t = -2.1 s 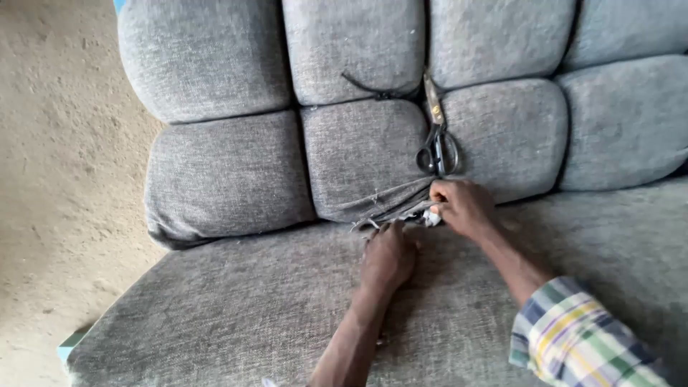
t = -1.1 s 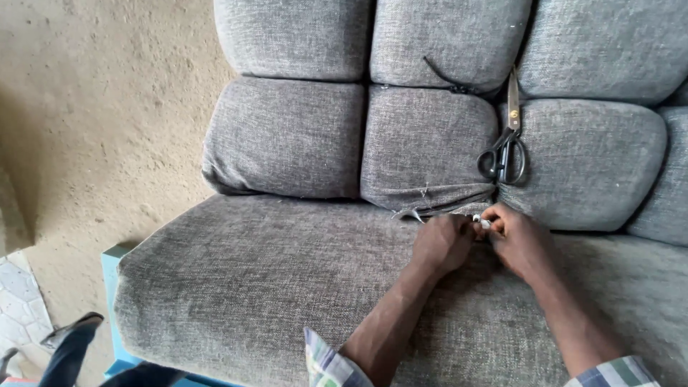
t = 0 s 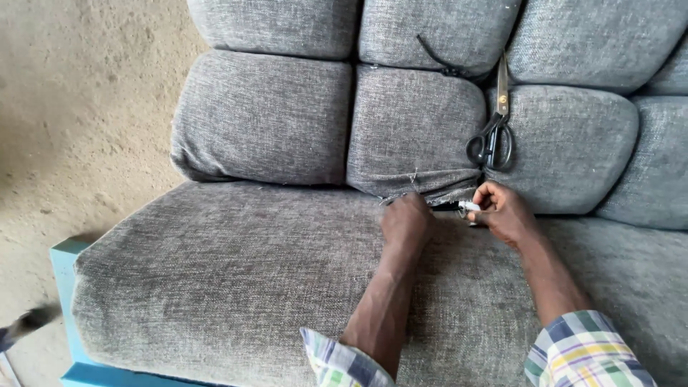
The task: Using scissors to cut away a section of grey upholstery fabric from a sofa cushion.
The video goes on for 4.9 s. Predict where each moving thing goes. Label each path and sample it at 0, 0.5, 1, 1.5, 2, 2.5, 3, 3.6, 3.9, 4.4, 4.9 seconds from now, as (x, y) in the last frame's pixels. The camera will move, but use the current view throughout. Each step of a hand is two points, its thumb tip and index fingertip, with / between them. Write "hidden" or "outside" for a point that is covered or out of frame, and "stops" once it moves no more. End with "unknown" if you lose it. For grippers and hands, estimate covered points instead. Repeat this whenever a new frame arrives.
frayed grey upholstery fabric with white backing: (454, 196) (466, 195) (465, 196) (462, 193) (462, 188) (459, 190) (472, 178) (489, 154) (492, 151) (497, 180) (494, 175)
black tying cord: (446, 206) (454, 204) (463, 201) (475, 220) (476, 209) hidden hidden (511, 171) (500, 174) (502, 184) (503, 193)
left hand: (427, 213)/(420, 216) (440, 200)/(438, 207) (453, 202)/(454, 217) (475, 255)/(458, 260) (471, 231)/(470, 235) (471, 229)/(464, 219) (454, 195)/(467, 181) (482, 171)/(477, 169) (487, 167)/(470, 172) (480, 189)/(473, 189) (466, 205)/(462, 190)
right hand: (468, 217)/(475, 203) (482, 202)/(486, 189) (476, 204)/(480, 194) (488, 212)/(489, 202) (469, 192)/(486, 183) (489, 222)/(488, 239) (484, 188)/(480, 184) (525, 173)/(537, 169) (476, 194)/(511, 179) (488, 190)/(496, 183) (517, 197)/(510, 185)

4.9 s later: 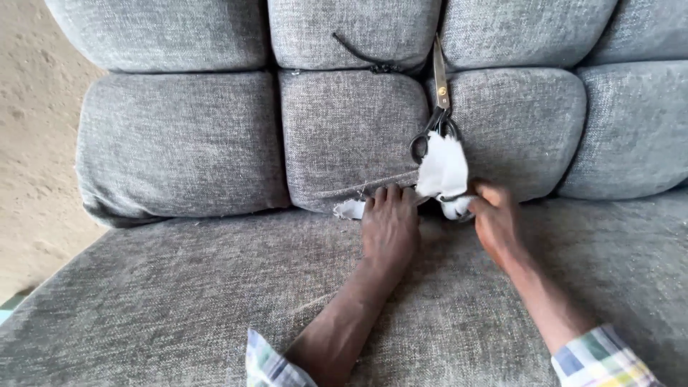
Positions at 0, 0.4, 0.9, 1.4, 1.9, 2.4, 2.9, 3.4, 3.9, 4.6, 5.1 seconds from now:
frayed grey upholstery fabric with white backing: (441, 181) (431, 188) (458, 195) (459, 130) (463, 159) (478, 194) (455, 202) (458, 194) (450, 191) (495, 198) (454, 195)
black tying cord: (454, 198) (447, 198) (456, 153) (467, 101) (476, 135) (486, 212) hidden hidden hidden hidden (462, 225)
left hand: (414, 220)/(408, 204) (427, 192)/(423, 194) (440, 219)/(442, 197) (425, 135)/(427, 134) (434, 165)/(435, 152) (440, 178)/(424, 176) (464, 216)/(461, 226) (461, 235)/(443, 233) (423, 220)/(451, 188) (496, 222)/(499, 228) (456, 230)/(456, 224)
right hand: (468, 201)/(460, 186) (458, 192)/(442, 185) (486, 224)/(470, 205) (479, 81)/(479, 94) (494, 139)/(492, 136) (504, 223)/(503, 208) (484, 205)/(502, 197) (521, 178)/(529, 184) (501, 167)/(520, 174) (530, 203)/(540, 176) (457, 204)/(475, 195)

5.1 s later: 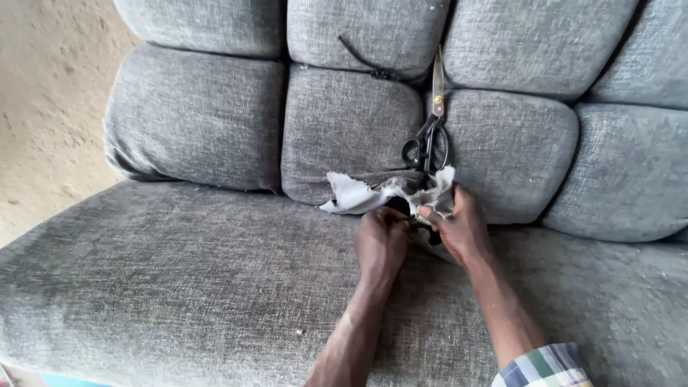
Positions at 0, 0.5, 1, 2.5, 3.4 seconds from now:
left hand: (408, 227)/(410, 222) (415, 237)/(417, 261) (425, 246)/(418, 262) (421, 247)/(415, 263) (426, 257)/(421, 261)
right hand: (415, 205)/(436, 200) (411, 198)/(427, 204) (412, 208)/(421, 203) (413, 194)/(404, 207) (430, 188)/(434, 214)

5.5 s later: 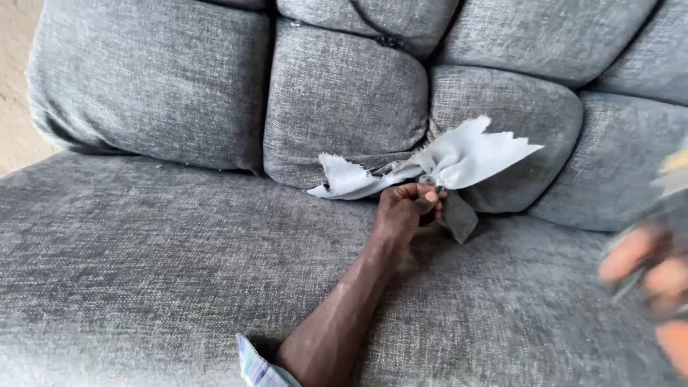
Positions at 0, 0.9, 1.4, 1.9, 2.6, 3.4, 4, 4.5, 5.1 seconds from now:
black-handled tailor scissors: (661, 220) (466, 266) (470, 266) (476, 263) (473, 267) (480, 259) (488, 279) (470, 272) (467, 268)
frayed grey upholstery fabric with white backing: (441, 167) (435, 167) (435, 169) (433, 170) (434, 173) (433, 178) (443, 185) (439, 178) (439, 179)
left hand: (436, 194)/(440, 193) (431, 192)/(435, 203) (429, 199)/(434, 201) (429, 204)/(439, 207) (433, 197)/(435, 205) (425, 209)/(437, 209) (425, 212)/(432, 206) (421, 209)/(431, 204) (423, 205)/(433, 205)
right hand: (627, 235)/(604, 172) (490, 298)/(470, 254) (483, 296)/(473, 252) (478, 301)/(477, 251) (490, 293)/(473, 251) (477, 285)/(472, 236) (506, 317)/(483, 260) (492, 303)/(470, 260) (480, 294)/(464, 251)

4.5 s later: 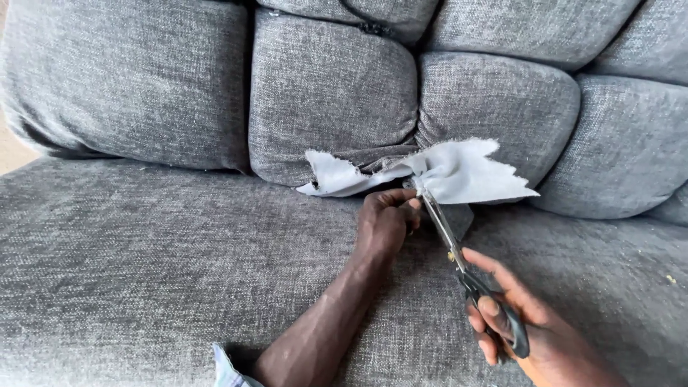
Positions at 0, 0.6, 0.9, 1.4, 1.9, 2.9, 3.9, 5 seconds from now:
black-handled tailor scissors: (464, 271) (461, 267) (461, 268) (459, 251) (477, 254) (497, 268) (472, 252) (486, 248)
left hand: (412, 207)/(423, 201) (414, 203)/(424, 203) (414, 202)/(422, 205) (401, 209)/(412, 213) (414, 205)/(420, 194) (414, 214)/(427, 215) (411, 215)/(432, 208) (415, 212)/(422, 200)
right hand: (487, 304)/(464, 258) (473, 295)/(458, 250) (470, 296)/(457, 248) (455, 285)/(454, 230) (490, 286)/(469, 236) (497, 298)/(476, 243) (463, 291)/(464, 228) (481, 290)/(471, 227)

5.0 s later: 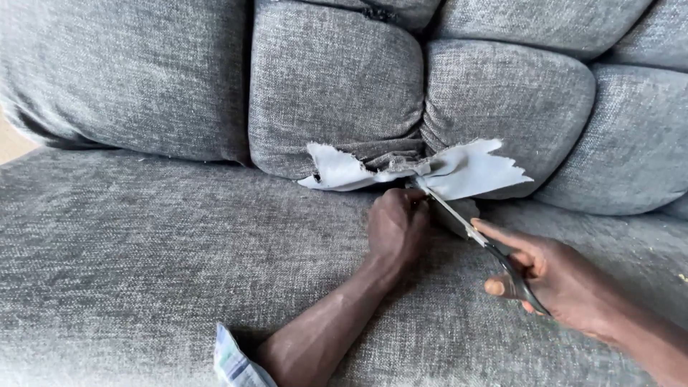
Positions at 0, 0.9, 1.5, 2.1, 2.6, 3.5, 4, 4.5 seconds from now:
black-handled tailor scissors: (490, 247) (520, 233) (484, 184) (522, 168) (495, 259) (490, 252) (485, 249) (482, 236)
frayed grey upholstery fabric with white backing: (430, 172) (428, 168) (434, 160) (432, 159) (425, 152) (423, 151) (421, 154) (423, 157)
left hand: (417, 208)/(424, 196) (414, 204)/(419, 183) (401, 176)/(417, 175) (431, 175)/(434, 192) (421, 195)/(429, 186) (420, 182)/(421, 178) (418, 183)/(420, 182) (418, 192)/(428, 195)
right hand: (484, 291)/(475, 225) (533, 262)/(505, 209) (468, 205)/(490, 157) (504, 210)/(527, 155) (511, 300)/(488, 245) (501, 301)/(490, 245) (492, 280)/(478, 238) (473, 276)/(474, 221)

